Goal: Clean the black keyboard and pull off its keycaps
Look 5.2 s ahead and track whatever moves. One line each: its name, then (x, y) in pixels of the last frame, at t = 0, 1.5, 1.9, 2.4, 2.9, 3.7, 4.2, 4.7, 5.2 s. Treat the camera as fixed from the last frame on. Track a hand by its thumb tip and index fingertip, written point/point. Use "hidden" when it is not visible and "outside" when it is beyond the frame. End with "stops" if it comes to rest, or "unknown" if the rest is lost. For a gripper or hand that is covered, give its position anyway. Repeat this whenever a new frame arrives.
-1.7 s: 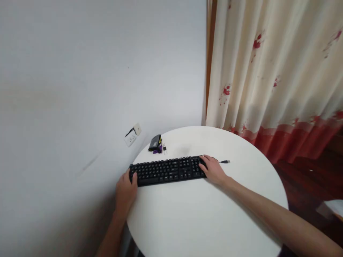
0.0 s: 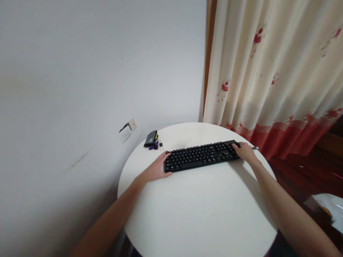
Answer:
black wired keyboard: (203, 156) (195, 151) (192, 154) (191, 153) (195, 152) (193, 153) (192, 152) (192, 149) (195, 149)
left hand: (170, 174)/(170, 154) (162, 153)/(163, 158) (163, 153)/(164, 161) (163, 153)/(165, 159) (162, 153)/(165, 157) (163, 153)/(165, 155) (162, 153)/(165, 155) (160, 152)/(162, 152) (158, 155)/(159, 156)
right hand: (233, 145)/(236, 147) (228, 140)/(232, 134) (224, 145)/(226, 141) (197, 121)/(205, 103) (164, 157)/(168, 142) (219, 121)/(225, 110) (220, 140)/(221, 139) (231, 135)/(228, 143) (244, 134)/(236, 139)

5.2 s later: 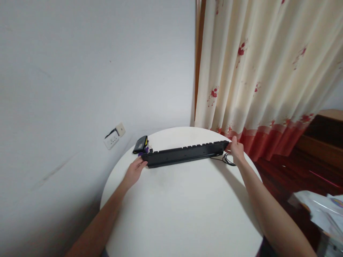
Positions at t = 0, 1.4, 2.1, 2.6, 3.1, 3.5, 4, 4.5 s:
black wired keyboard: (185, 153) (191, 167) (202, 169) stops
left hand: (148, 162)/(149, 162) (154, 165)/(155, 159) (166, 173)/(167, 163) (140, 156)/(140, 154) (142, 155)/(143, 155) (139, 156)/(141, 154) (149, 156)/(149, 158) (146, 158)/(145, 156)
right hand: (233, 138)/(226, 143) (222, 151)/(225, 156) (228, 149)/(231, 152) (218, 149)/(218, 149) (217, 149)/(217, 149) (215, 149)/(215, 150) stops

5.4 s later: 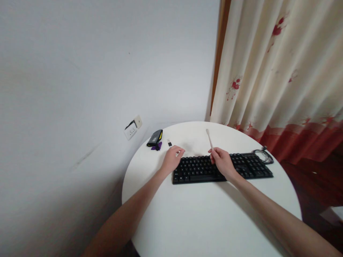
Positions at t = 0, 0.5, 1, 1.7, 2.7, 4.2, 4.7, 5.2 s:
white toothbrush: (211, 145) (210, 147) (190, 163) (187, 161) (201, 160) (232, 155) (242, 154) (244, 153)
left hand: (185, 152)/(186, 154) (180, 154)/(180, 162) stops
right hand: (211, 150)/(208, 153) (215, 151)/(211, 150) (198, 163)/(195, 165) (193, 159)/(193, 162) (207, 157)/(211, 160) (239, 154)/(243, 153) (248, 153)/(252, 151) (250, 152)/(254, 150)

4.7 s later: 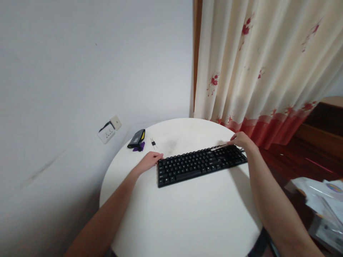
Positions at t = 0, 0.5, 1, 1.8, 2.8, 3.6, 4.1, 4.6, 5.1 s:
white toothbrush: (222, 146) (224, 145) (220, 143) (225, 143) hidden (245, 142) (196, 138) (166, 162) (169, 162)
right hand: (227, 144)/(230, 142) (229, 143)/(232, 141) (225, 136)/(227, 134) (232, 135)/(230, 137) unknown

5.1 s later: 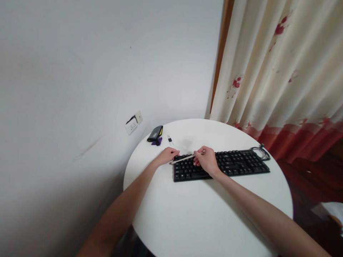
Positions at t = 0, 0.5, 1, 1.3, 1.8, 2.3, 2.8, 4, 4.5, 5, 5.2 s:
white toothbrush: (185, 158) (189, 158) (193, 158) (196, 158) (202, 157) (205, 156) (211, 156) (224, 154) (218, 150) (226, 153) (232, 153)
right hand: (194, 151)/(197, 154) (197, 152)/(202, 155) (202, 153)/(206, 156) (205, 153)/(209, 156) (210, 152)/(214, 155) (214, 152)/(218, 155) (219, 151)/(224, 154) (232, 147)/(236, 149) (225, 142)/(225, 144) (234, 146)/(236, 152) (240, 147)/(242, 153)

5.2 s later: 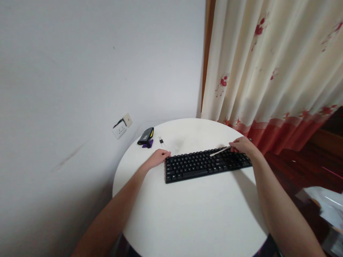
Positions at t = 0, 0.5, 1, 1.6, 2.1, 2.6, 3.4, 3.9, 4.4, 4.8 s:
white toothbrush: (222, 150) (232, 149) (240, 147) (248, 146) (255, 148) (248, 134) (176, 162) (176, 163) (177, 164) (183, 162)
right hand: (229, 144)/(231, 149) (239, 144)/(240, 147) (248, 142)/(247, 144) (257, 143)/(259, 140) (266, 144)/(275, 140) (257, 127)/(263, 125) (184, 156)/(188, 156) (182, 157)/(188, 158) (183, 157)/(190, 158) (188, 157)/(196, 157)

